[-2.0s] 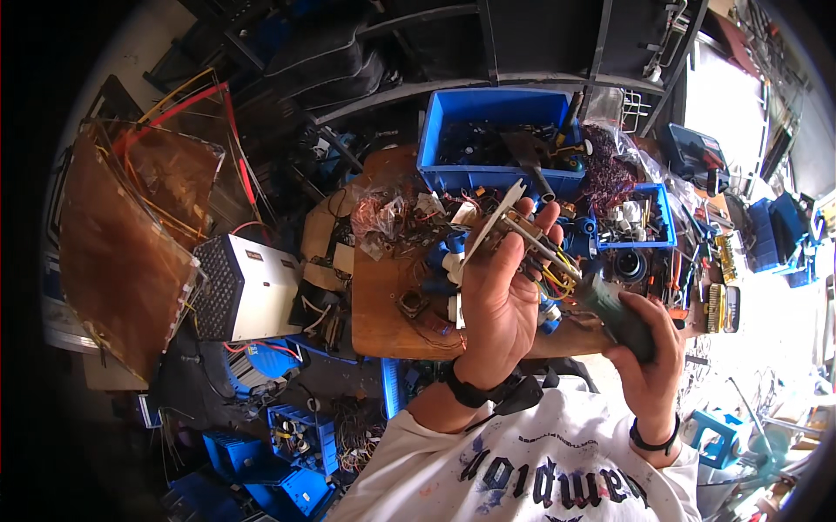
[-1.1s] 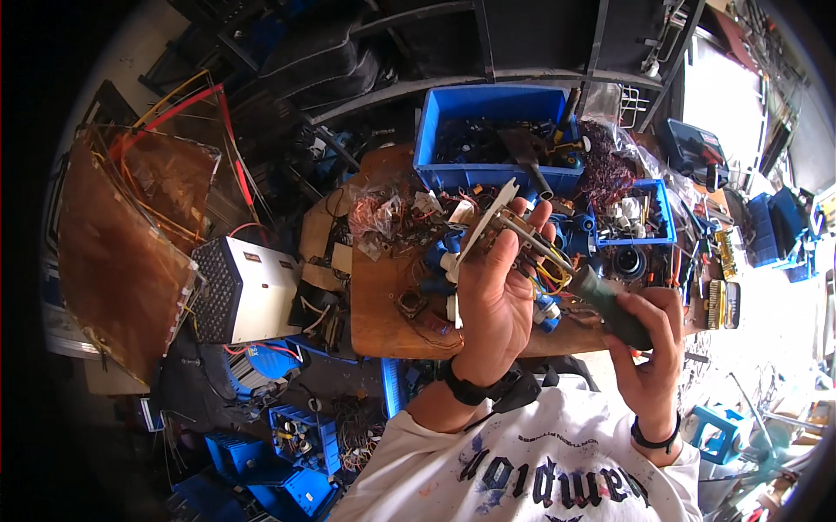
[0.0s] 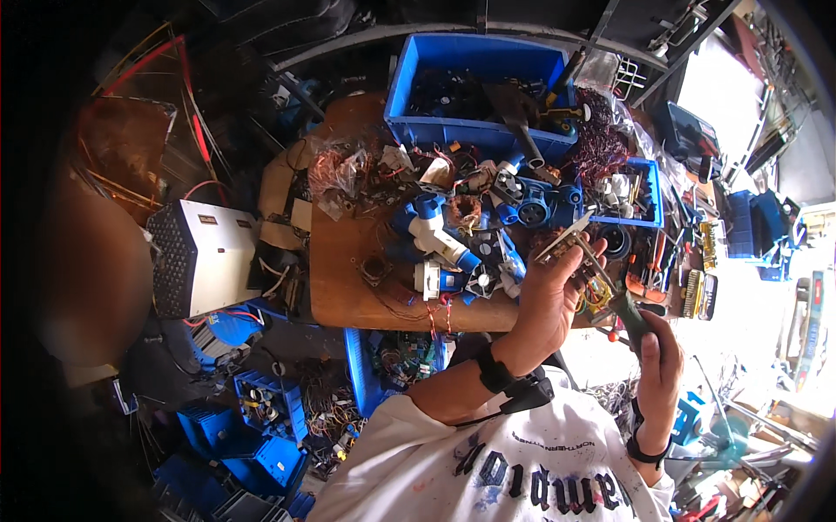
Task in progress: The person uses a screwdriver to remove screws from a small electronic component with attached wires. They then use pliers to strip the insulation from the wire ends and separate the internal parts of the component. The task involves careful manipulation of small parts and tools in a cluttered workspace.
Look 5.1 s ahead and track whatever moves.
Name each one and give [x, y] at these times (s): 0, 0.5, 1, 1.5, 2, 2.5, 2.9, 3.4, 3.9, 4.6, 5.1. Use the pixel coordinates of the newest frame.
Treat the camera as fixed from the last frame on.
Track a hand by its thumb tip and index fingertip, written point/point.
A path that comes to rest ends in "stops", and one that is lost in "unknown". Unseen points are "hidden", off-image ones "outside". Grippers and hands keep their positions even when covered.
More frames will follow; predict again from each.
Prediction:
green-handled screwdriver: [622, 301] [627, 303] [633, 300] [631, 299] [630, 301] [631, 301] [630, 302] [627, 305] [612, 297] [621, 293] [646, 287]
small transformer with yellow and black wires: [580, 258] [591, 267] [594, 270] [592, 266] [591, 266] [591, 266] [588, 264] [579, 251] [559, 243] [597, 237] [609, 235]
flat metal mounting plate: [566, 235] [579, 241] [579, 246] [579, 243] [578, 242] [578, 241] [576, 241] [568, 226] [552, 221] [597, 216] [609, 214]
left hand: [577, 250]/[581, 236] [589, 252]/[592, 238] [589, 257]/[599, 253] [589, 252]/[599, 248] [588, 252]/[597, 247] [587, 253]/[593, 245] [586, 252]/[591, 242] [574, 237]/[581, 229] [557, 229]/[564, 230] [597, 224]/[604, 230] [608, 218]/[614, 217]
right hand: [634, 340]/[643, 316] [628, 349]/[647, 321] [646, 341]/[661, 311] [644, 342]/[659, 311] [634, 343]/[650, 312] [640, 342]/[655, 310] [637, 339]/[653, 310] [636, 339]/[649, 313] [615, 319]/[617, 311] [621, 315]/[620, 309] [646, 307]/[640, 298]

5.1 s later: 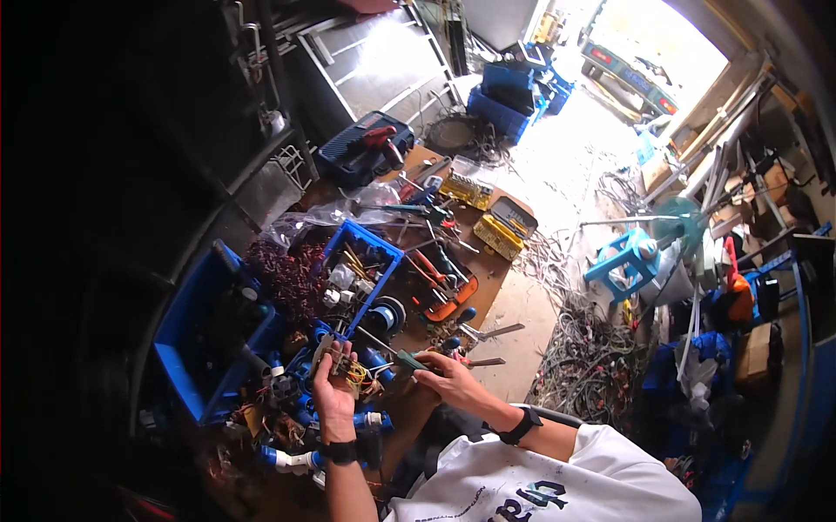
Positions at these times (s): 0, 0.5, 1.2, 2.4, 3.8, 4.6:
green-handled screwdriver: [402, 358] [365, 414] [332, 462] [288, 452] [255, 460] [254, 470]
small transformer with yellow and black wires: [341, 361] [294, 422] [272, 476] [269, 477] [280, 502] [270, 498]
flat metal mounting plate: [323, 351] [272, 416] [251, 475] [253, 473] [260, 498] [253, 495]
left hand: [324, 356]/[330, 345] [277, 427]/[275, 402] [255, 481]/[261, 461] [255, 489]/[265, 467] [263, 514]/[273, 485] [255, 516]/[266, 482]
right hand: [416, 374]/[412, 364] [395, 436]/[382, 413] [367, 486]/[351, 453] [322, 491]/[309, 459] [288, 491]/[275, 465] [292, 504]/[280, 474]

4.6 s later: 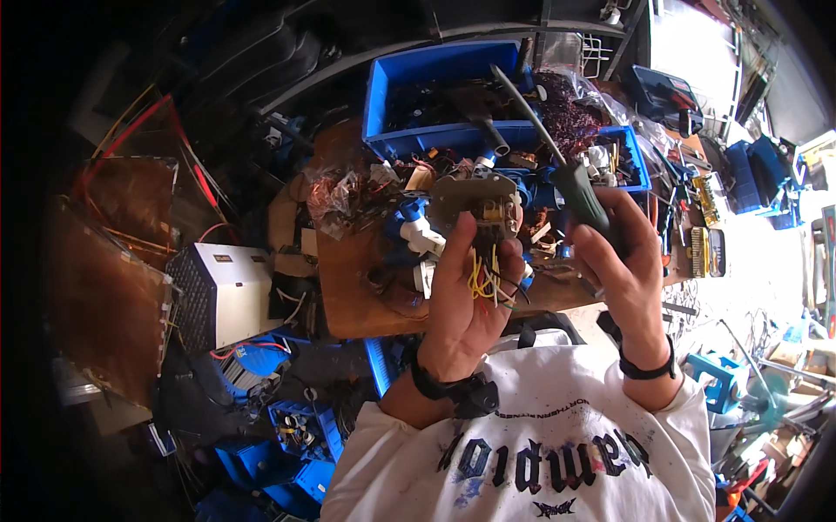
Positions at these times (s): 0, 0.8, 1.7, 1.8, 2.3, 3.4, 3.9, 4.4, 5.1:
green-handled screwdriver: [568, 174] [537, 276] [515, 280] [514, 278] [513, 267] [495, 256] stops
small transformer with yellow and black wires: [492, 218] [438, 219] [435, 220] [431, 219] [423, 215] [411, 217] stops
flat metal mounting plate: [474, 200] [408, 209] [404, 216] [402, 216] [396, 213] [387, 219] stops
left hand: [449, 218]/[501, 204] [413, 239]/[447, 201] [418, 240]/[444, 202] [417, 239]/[439, 198] [412, 230]/[438, 203] [398, 230]/[424, 208] [400, 231]/[424, 213] stops
right hand: [573, 233]/[575, 204] [560, 318]/[550, 292] [551, 314]/[527, 305] [543, 315]/[527, 297] [539, 312]/[537, 270] [525, 307]/[524, 254] [529, 306]/[526, 254] [529, 303]/[529, 254] [532, 299]/[530, 247]

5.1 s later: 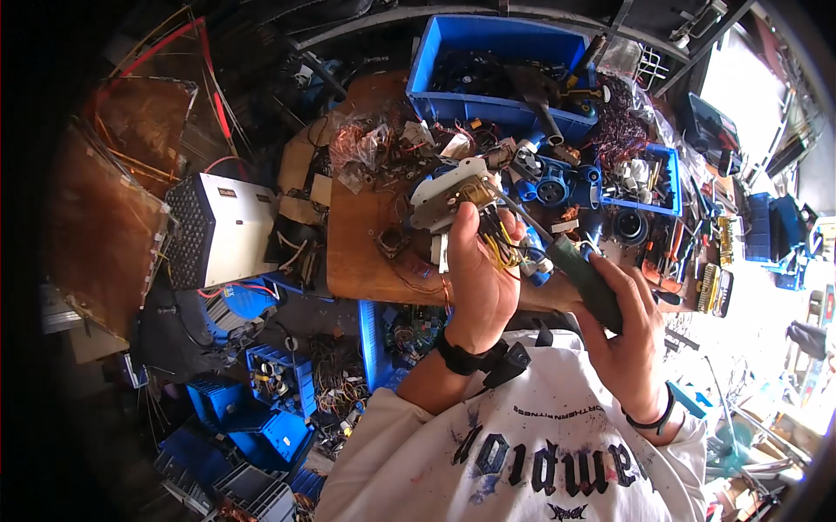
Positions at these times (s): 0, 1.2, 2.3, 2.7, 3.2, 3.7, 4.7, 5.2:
green-handled screwdriver: [560, 249] [561, 247] [562, 250] [559, 247] [544, 250] [548, 251] [566, 251] [571, 232]
small transformer with yellow and black wires: [475, 194] [479, 196] [486, 194] [480, 194] [469, 200] [471, 201] [477, 205] [489, 180]
flat metal mounting plate: [448, 191] [451, 191] [461, 185] [454, 187] [443, 193] [443, 193] [453, 196] [473, 169]
left hand: [461, 204]/[492, 192] [461, 205]/[490, 193] [467, 199]/[498, 188] [464, 202]/[492, 187] [453, 207]/[482, 193] [450, 207]/[484, 197] [466, 210]/[489, 192] [475, 179]/[491, 171]
right hand: [584, 308]/[601, 257] [593, 299]/[602, 255] [583, 305]/[590, 253] [587, 295]/[595, 247] [581, 290]/[579, 253] [587, 292]/[582, 258] [588, 295]/[595, 259] [586, 271]/[595, 241]

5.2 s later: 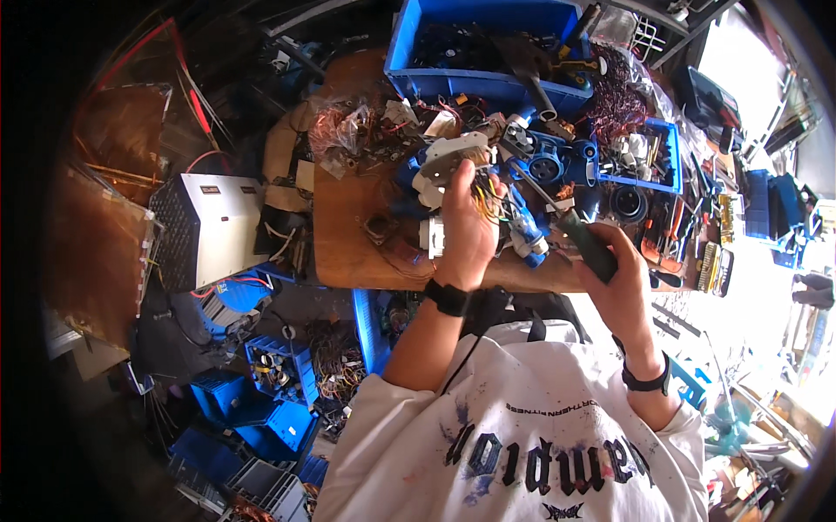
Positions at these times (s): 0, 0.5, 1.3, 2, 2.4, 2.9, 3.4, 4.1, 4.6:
green-handled screwdriver: [567, 221] [591, 216] [612, 194] [620, 190] [618, 192] [590, 179] [569, 182] [578, 183] [556, 199]
small transformer with yellow and black wires: [474, 163] [500, 184] [514, 183] [560, 194] [541, 197] [496, 176] [484, 187] [487, 179] [478, 178]
flat metal mounting plate: [455, 154] [501, 162] [525, 158] [486, 181] [514, 270] stops
left hand: [458, 164]/[476, 154] [489, 175]/[501, 172] [512, 174]/[508, 165] [494, 208]/[457, 172] [545, 225]/[533, 167] [499, 193]/[497, 153] [476, 195]/[482, 158] [477, 191]/[488, 160] [480, 195]/[476, 154]
right hand: [583, 263]/[593, 230] [590, 241]/[587, 233] [575, 211]/[590, 204] [553, 221]/[587, 201] [540, 226]/[578, 205] [523, 226]/[550, 203] [514, 232]/[523, 187] [527, 214]/[543, 188] [522, 224]/[542, 204]

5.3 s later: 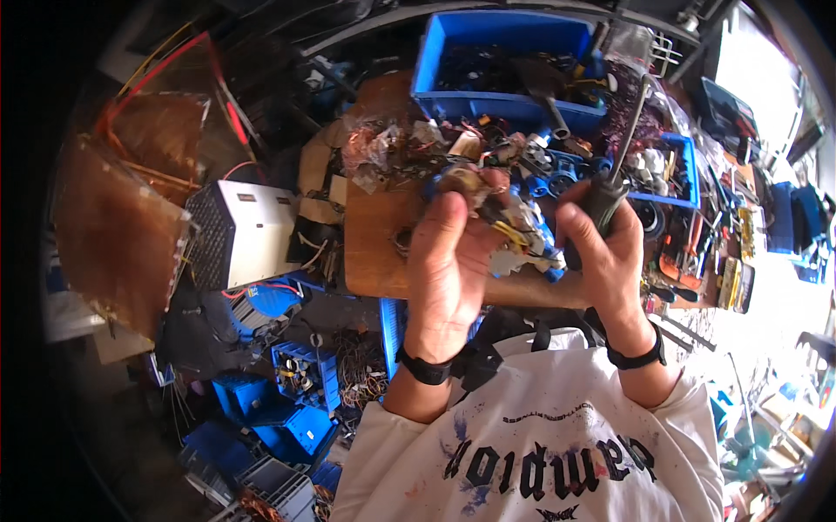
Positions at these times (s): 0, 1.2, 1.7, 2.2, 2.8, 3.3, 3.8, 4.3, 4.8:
green-handled screwdriver: [609, 187] [600, 212] stops
small transformer with yellow and black wires: [464, 189] [460, 206] [447, 188] [449, 205] [441, 222] [448, 235] [439, 244] [440, 280] [441, 281]
left hand: [444, 199]/[467, 170] [438, 217]/[464, 189] [427, 197]/[454, 168] [426, 218]/[441, 168] [429, 216]/[457, 189] [438, 232]/[473, 208] [436, 255]/[474, 224] [403, 281]/[462, 257] [413, 287]/[467, 262]
right hand: [561, 207]/[562, 201] [624, 251]/[624, 238] [608, 162]/[606, 151] [490, 237]/[501, 218] [482, 260]/[494, 251] [492, 281]/[504, 273] [481, 288]/[504, 274] [474, 317]/[487, 309] [482, 324]/[491, 323]

